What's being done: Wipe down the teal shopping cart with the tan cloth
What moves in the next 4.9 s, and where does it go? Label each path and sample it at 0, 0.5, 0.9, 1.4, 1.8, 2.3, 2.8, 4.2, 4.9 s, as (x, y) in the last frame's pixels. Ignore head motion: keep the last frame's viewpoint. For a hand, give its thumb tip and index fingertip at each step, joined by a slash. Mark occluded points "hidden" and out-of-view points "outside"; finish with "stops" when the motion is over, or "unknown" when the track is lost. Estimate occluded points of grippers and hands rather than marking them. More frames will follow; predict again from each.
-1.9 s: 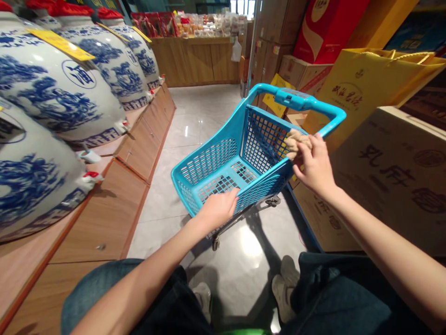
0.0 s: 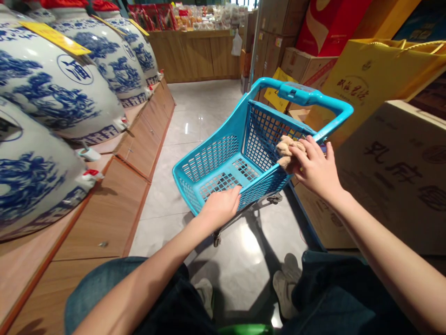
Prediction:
tan cloth: (288, 152) (289, 148) (272, 157) (267, 160) (279, 155) (271, 158) (271, 158) (283, 153) (307, 137)
left hand: (238, 197)/(237, 194) (236, 194)/(236, 192) (233, 185)/(232, 183) (233, 184)/(233, 180) (232, 185)/(232, 183) (233, 186)/(233, 184) (234, 186)/(233, 184) (235, 187)/(233, 186) (236, 188)/(233, 188)
right hand: (291, 168)/(285, 150) (291, 163)/(287, 147) (280, 169)/(272, 153) (276, 167)/(270, 154) (286, 164)/(280, 148) (285, 172)/(277, 152) (288, 174)/(278, 155) (295, 164)/(289, 146) (310, 156)/(306, 137)

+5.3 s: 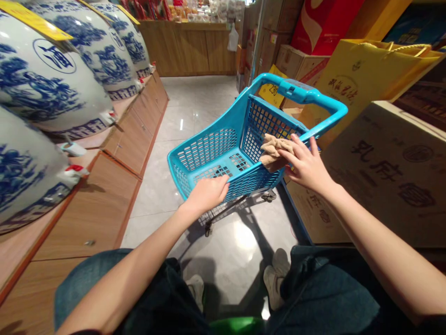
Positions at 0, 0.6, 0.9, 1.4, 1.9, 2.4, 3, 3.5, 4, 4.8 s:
tan cloth: (273, 152) (298, 136) (280, 146) (282, 143) (279, 147) (304, 129) (274, 150) (273, 149) (278, 146) (290, 140)
right hand: (288, 165)/(279, 149) (297, 155)/(297, 133) (283, 164)/(281, 141) (285, 162)/(283, 138) (283, 164)/(279, 142) (302, 153)/(305, 128) (283, 166)/(278, 146) (281, 166)/(279, 144) (284, 165)/(283, 143) (295, 155)/(291, 138)

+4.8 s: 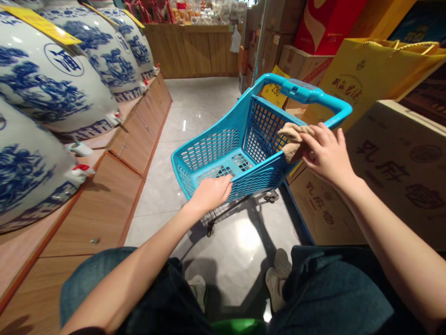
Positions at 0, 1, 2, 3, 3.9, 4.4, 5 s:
tan cloth: (293, 140) (279, 148) (273, 153) (278, 152) (276, 150) (271, 154) (255, 165)
right hand: (298, 155)/(294, 138) (289, 164)/(280, 142) (286, 167)/(276, 147) (291, 164)/(287, 142) (281, 167)/(279, 145) (276, 170)/(273, 147) (269, 180)/(260, 157)

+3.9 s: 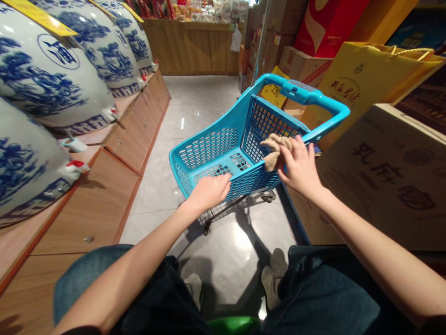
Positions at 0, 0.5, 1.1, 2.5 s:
tan cloth: (275, 151) (270, 154) (254, 165) (243, 175)
left hand: (229, 183)/(227, 183) (229, 183)/(227, 182) (229, 184)/(227, 183) (241, 184)/(241, 164)
right hand: (280, 167)/(278, 145) (274, 170)/(272, 147) (267, 179)/(259, 157) (246, 192)/(242, 160)

